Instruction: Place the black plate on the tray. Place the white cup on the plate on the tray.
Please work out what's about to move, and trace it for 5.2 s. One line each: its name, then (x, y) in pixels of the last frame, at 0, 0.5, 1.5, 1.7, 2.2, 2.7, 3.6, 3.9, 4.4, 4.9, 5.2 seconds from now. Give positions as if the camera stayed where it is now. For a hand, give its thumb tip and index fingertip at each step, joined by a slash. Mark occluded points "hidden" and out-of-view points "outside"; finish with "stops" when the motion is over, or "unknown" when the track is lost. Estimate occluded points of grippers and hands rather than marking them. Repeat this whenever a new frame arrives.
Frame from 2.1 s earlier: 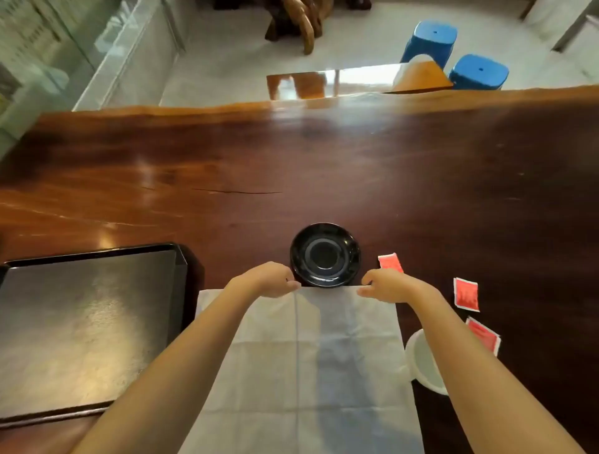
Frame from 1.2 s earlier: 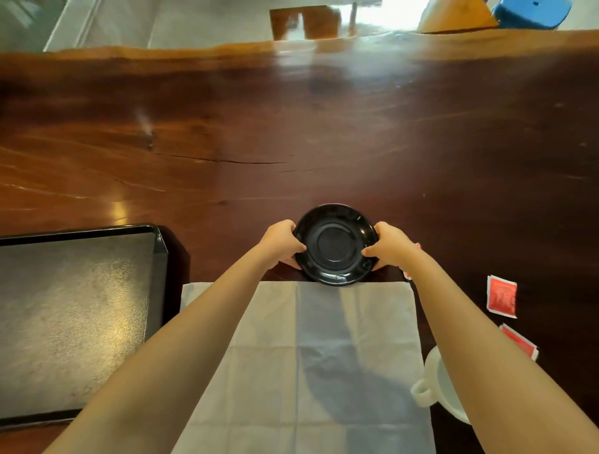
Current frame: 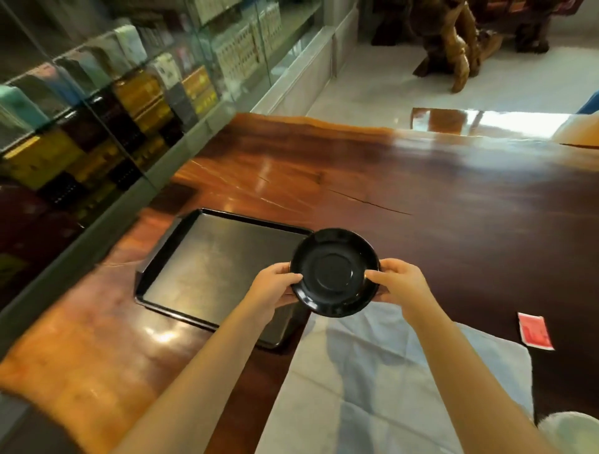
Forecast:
black plate: (334, 271) (257, 270) (215, 243) stops
white cup: (571, 435) (571, 435) (571, 435) (571, 435) (571, 435) (571, 435) (571, 435) (571, 435) (571, 435) (590, 450) (586, 426)
left hand: (301, 277)/(304, 269) (227, 275)/(234, 261) (193, 250)/(198, 238) (192, 250)/(190, 238) (188, 243)/(190, 233) (227, 271)/(233, 267) outside outside/(487, 448) outside/(527, 419) (541, 444)/(549, 416) (546, 423)/(545, 392)
right hand: (367, 275)/(366, 269) (285, 278)/(284, 270) (239, 252)/(245, 242) (241, 252)/(249, 243) (243, 260)/(251, 244) (272, 284)/(280, 269) outside outside outside outside outside

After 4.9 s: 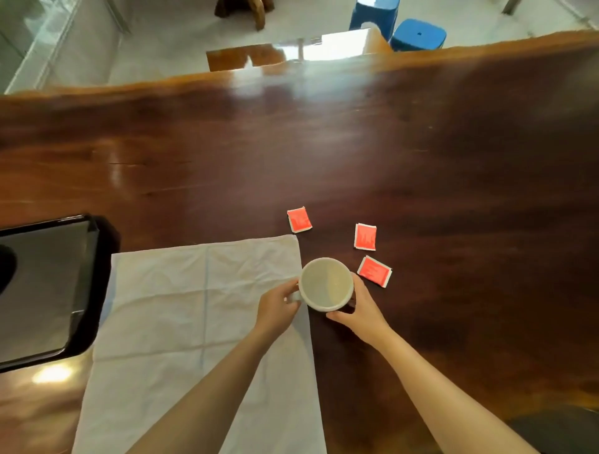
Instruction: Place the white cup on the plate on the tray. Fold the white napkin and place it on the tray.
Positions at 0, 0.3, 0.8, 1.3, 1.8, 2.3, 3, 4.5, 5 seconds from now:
white cup: (326, 285) (304, 271) (151, 284) outside outside outside outside stops
left hand: (299, 298)/(304, 276) (280, 283)/(279, 262) (115, 303)/(116, 273) outside outside outside outside (153, 373)/(155, 338) (157, 374)/(155, 339)
right hand: (324, 312)/(338, 271) (304, 305)/(323, 256) (164, 324)/(177, 258) outside outside outside outside (182, 357)/(202, 332) (245, 338)/(256, 308)

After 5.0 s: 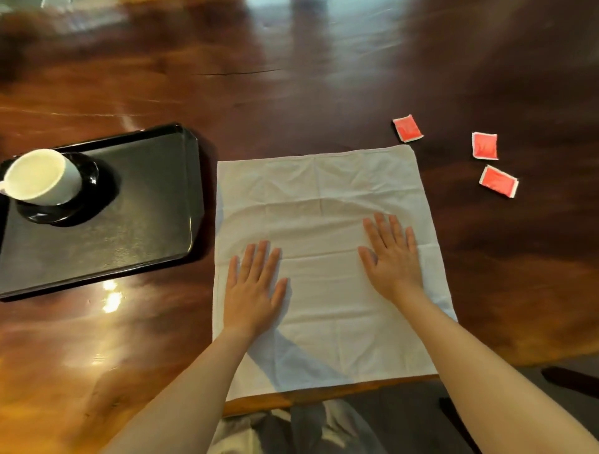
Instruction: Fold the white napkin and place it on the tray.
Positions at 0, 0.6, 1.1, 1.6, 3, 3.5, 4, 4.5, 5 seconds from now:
white cloth napkin: (325, 257) (325, 257) (326, 255) (326, 257) (319, 210) (329, 217) stops
left hand: (283, 278)/(274, 247) (299, 370)/(306, 329) (268, 379)/(297, 342) (269, 334)/(271, 335) (286, 190)/(281, 168) (262, 187)/(249, 164) (265, 206)/(250, 181) (265, 204)/(251, 180) (294, 236)/(281, 208)
right hand: (365, 247)/(371, 219) (376, 245)/(382, 216) (391, 395)/(384, 353) (419, 397)/(409, 367) (312, 173)/(311, 158) (364, 178)/(368, 156) (383, 187)/(386, 163) (386, 184)/(394, 161) (313, 236)/(316, 206)

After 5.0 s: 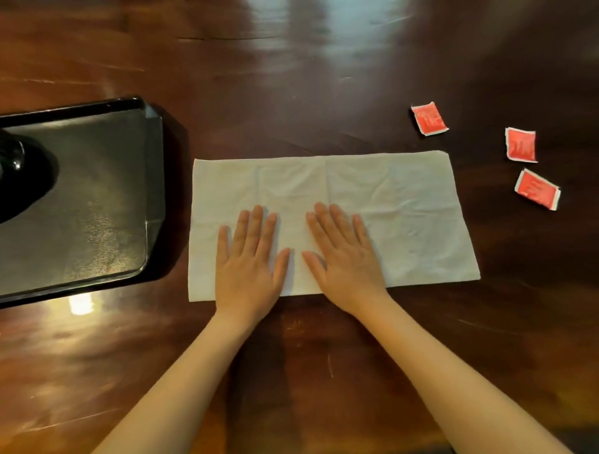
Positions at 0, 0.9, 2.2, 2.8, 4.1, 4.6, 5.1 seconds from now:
white cloth napkin: (329, 225) (329, 225) (344, 165) (348, 156) (341, 183) stops
left hand: (285, 249)/(269, 212) (268, 240)/(264, 205) (241, 240)/(235, 256) (178, 109)/(182, 119) (213, 198)/(220, 200) (221, 184)/(239, 174) (280, 155)/(259, 128)
right hand: (309, 249)/(315, 211) (450, 246)/(481, 229) (527, 25)/(525, 40) outside (473, 210)/(468, 203) (489, 199)/(477, 174) (334, 170)/(342, 141)

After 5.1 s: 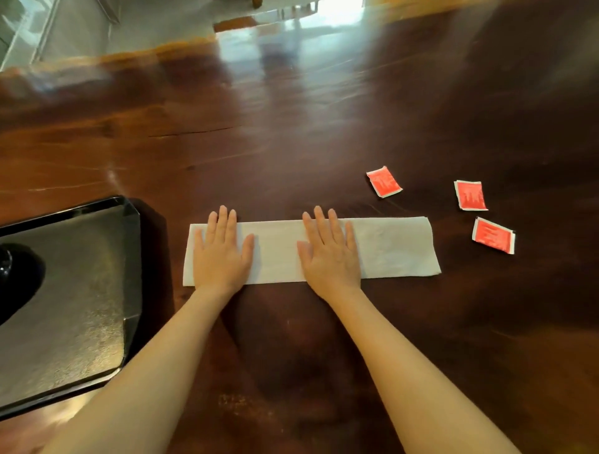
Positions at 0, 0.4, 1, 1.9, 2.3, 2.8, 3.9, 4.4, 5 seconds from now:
white cloth napkin: (312, 250) (312, 250) (311, 257) (250, 254) (237, 253) (250, 258) (285, 263) (291, 266) (294, 266)
left hand: (250, 233)/(231, 209) (243, 233)/(220, 210) (244, 235)/(225, 208) (205, 247)/(216, 248) (170, 249)/(180, 232) (180, 258)/(178, 236) (222, 268)/(218, 248) (233, 277)/(226, 244) (241, 282)/(233, 247)
right hand: (302, 241)/(307, 212) (386, 238)/(398, 211) (406, 250)/(418, 244) (262, 207)/(245, 196) (269, 246)/(271, 221) (280, 283)/(287, 248) (345, 285)/(328, 261) (355, 290)/(347, 289) (266, 269)/(272, 236)

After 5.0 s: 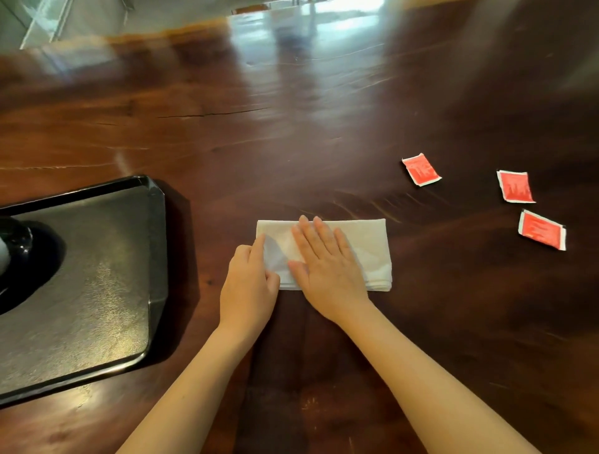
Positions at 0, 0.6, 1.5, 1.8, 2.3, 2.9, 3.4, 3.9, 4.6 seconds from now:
white cloth napkin: (325, 255) (323, 254) (328, 261) (323, 261) (311, 262) (321, 266) (317, 270) (322, 273) (320, 279)
left hand: (269, 269)/(261, 232) (270, 255)/(240, 224) (277, 258)/(258, 238) (269, 264)/(250, 247) (258, 245)/(246, 226) (297, 243)/(310, 221) (321, 307)/(319, 294) (295, 254)/(286, 227) (311, 273)/(294, 240)
right hand: (297, 256)/(302, 222) (364, 252)/(378, 218) (391, 275)/(401, 270) (383, 278)/(394, 272) (369, 296)/(375, 298) (372, 239)/(357, 251) (353, 254)/(350, 243) (342, 232)/(338, 207) (335, 266)/(340, 238)

